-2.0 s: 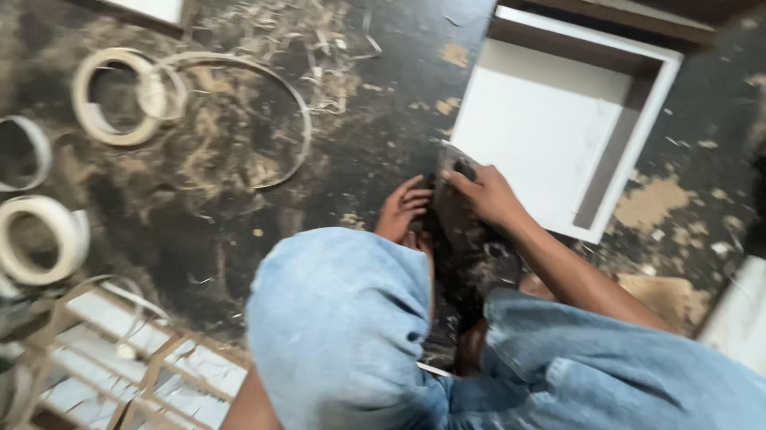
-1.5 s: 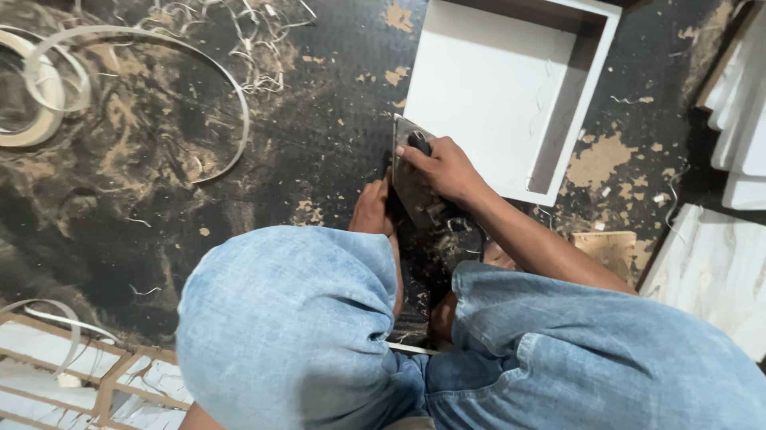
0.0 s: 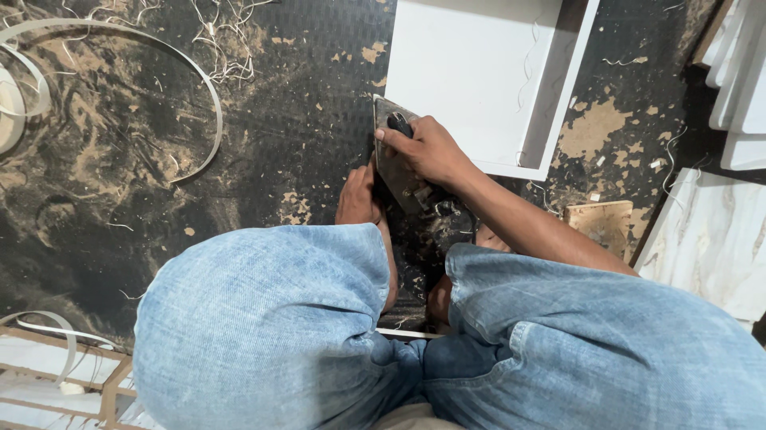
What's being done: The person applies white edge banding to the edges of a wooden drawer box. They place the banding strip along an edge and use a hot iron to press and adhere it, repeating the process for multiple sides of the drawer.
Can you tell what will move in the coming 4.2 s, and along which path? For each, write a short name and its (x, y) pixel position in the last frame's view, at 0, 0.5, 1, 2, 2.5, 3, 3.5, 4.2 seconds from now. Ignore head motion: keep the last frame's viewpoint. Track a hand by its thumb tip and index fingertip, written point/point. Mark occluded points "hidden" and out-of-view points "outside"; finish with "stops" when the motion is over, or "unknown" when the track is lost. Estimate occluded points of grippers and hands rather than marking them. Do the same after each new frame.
metal clothes iron with black handle: (409, 160) (407, 160) (487, 174) (545, 185) (579, 191) (588, 200) (575, 188) (556, 171)
left hand: (370, 197)/(379, 153) (369, 196)/(378, 153) (390, 138)/(390, 126) (426, 131)/(410, 138) (509, 189)/(514, 170) (517, 183)/(523, 171) (516, 184)/(525, 169) (482, 182)/(482, 130)
right hand: (380, 134)/(396, 160) (378, 135)/(392, 162) (481, 140)/(482, 168) (545, 155)/(536, 182) (592, 163)/(587, 190) (589, 174)/(588, 202) (582, 158)/(580, 185) (555, 151)/(561, 179)

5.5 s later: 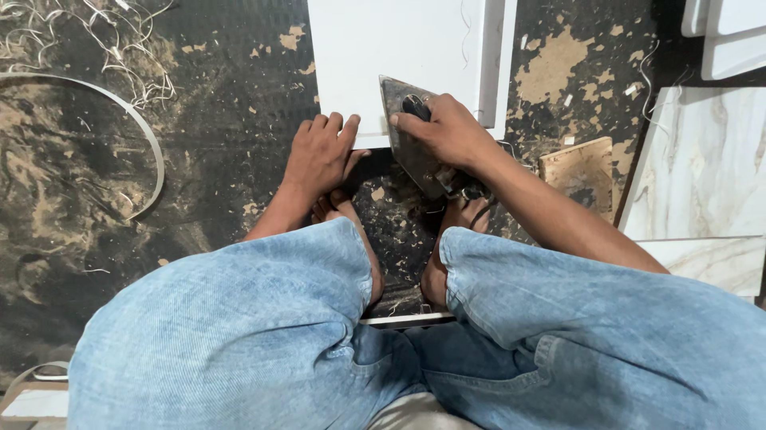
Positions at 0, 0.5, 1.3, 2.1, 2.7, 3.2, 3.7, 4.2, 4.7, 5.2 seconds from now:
metal clothes iron with black handle: (423, 139) (413, 138) (371, 134) (369, 135) (366, 135) (364, 136) (364, 133) (367, 131) (367, 131) (381, 127)
left hand: (368, 151)/(354, 116) (334, 147)/(324, 125) (333, 165)/(305, 121) (328, 163)/(310, 121) (338, 161)/(322, 124) (336, 168)/(321, 137) (337, 163)/(326, 136) (340, 160)/(320, 125) (337, 163)/(316, 124) (326, 160)/(315, 127)
right hand: (397, 121)/(412, 142) (390, 147)/(412, 140) (344, 152)/(363, 137) (349, 148)/(362, 132) (339, 148)/(355, 136) (341, 149)/(348, 136) (340, 148)/(350, 135) (341, 149)/(348, 132) (340, 147)/(342, 130) (352, 141)/(357, 123)

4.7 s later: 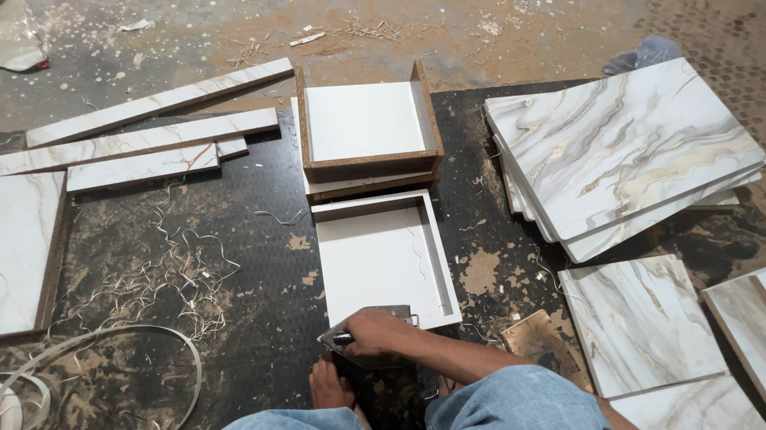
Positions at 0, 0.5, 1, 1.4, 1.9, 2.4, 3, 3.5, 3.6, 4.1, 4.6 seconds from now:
metal clothes iron with black handle: (369, 336) (379, 331) (414, 325) (428, 330) (459, 318) (460, 315) (455, 319) (435, 332) (434, 333) (423, 335) (450, 334)
left hand: (347, 369)/(330, 339) (339, 367)/(329, 342) (350, 312)/(349, 327) (350, 317)/(346, 328) (369, 319)/(359, 329) (400, 347)/(389, 314) (363, 355)/(369, 322) (373, 356)/(368, 323) stops
right hand: (350, 350)/(351, 338) (359, 344)/(361, 331) (398, 332)/(398, 319) (408, 329)/(409, 317) (451, 311)/(462, 314) (450, 306)/(458, 300) (443, 316)/(456, 319) (411, 329)/(427, 339) (408, 329)/(423, 338) (395, 332)/(412, 337) (431, 324)/(443, 329)

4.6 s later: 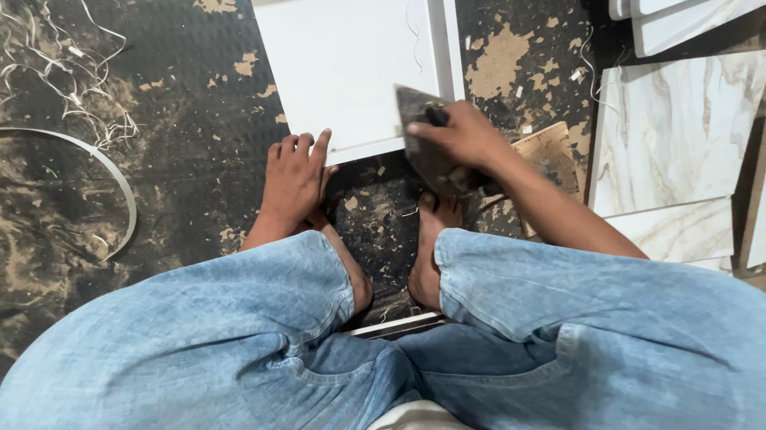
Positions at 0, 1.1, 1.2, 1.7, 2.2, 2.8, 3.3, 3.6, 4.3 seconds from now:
metal clothes iron with black handle: (437, 142) (421, 130) (418, 130) (434, 123) (462, 124) (401, 137) (388, 135) (376, 138) (311, 155)
left hand: (335, 166)/(326, 131) (325, 121)/(314, 136) (324, 118)/(313, 134) (318, 112)/(306, 130) (325, 116)/(315, 132) (312, 117)/(308, 128) (345, 158)/(348, 170) (321, 169)/(329, 173) (290, 201)/(283, 157)
right hand: (413, 129)/(429, 135) (394, 115)/(406, 112) (391, 111)/(401, 112) (413, 103)/(424, 118) (443, 98)/(462, 117) (369, 123)/(401, 139) (358, 124)/(385, 140) (345, 130)/(371, 141) (273, 150)/(302, 163)

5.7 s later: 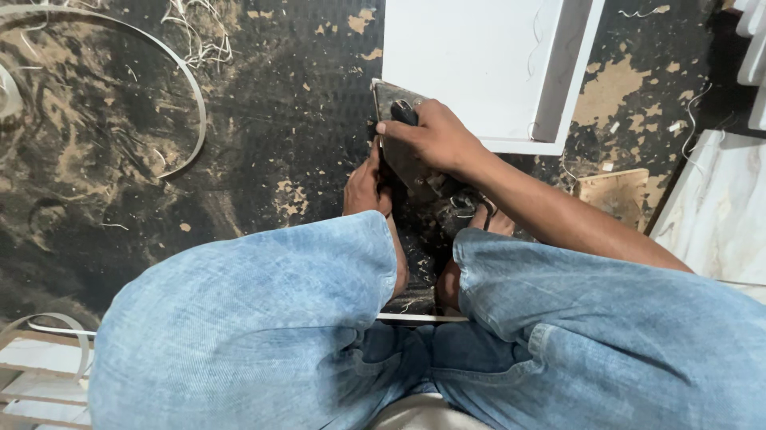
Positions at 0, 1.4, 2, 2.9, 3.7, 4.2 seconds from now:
metal clothes iron with black handle: (414, 141) (528, 153) (571, 155) (579, 159) (655, 212) (655, 212)
left hand: (382, 184)/(376, 135) (430, 108)/(413, 117) (430, 118)/(411, 123) (430, 116)/(410, 120) (506, 165)/(518, 144) (513, 158)/(524, 141)
right hand: (382, 130)/(403, 148) (517, 129)/(526, 151) (560, 127)/(566, 158) (582, 131)/(592, 157) (527, 167)/(537, 140) (526, 161)/(534, 138)

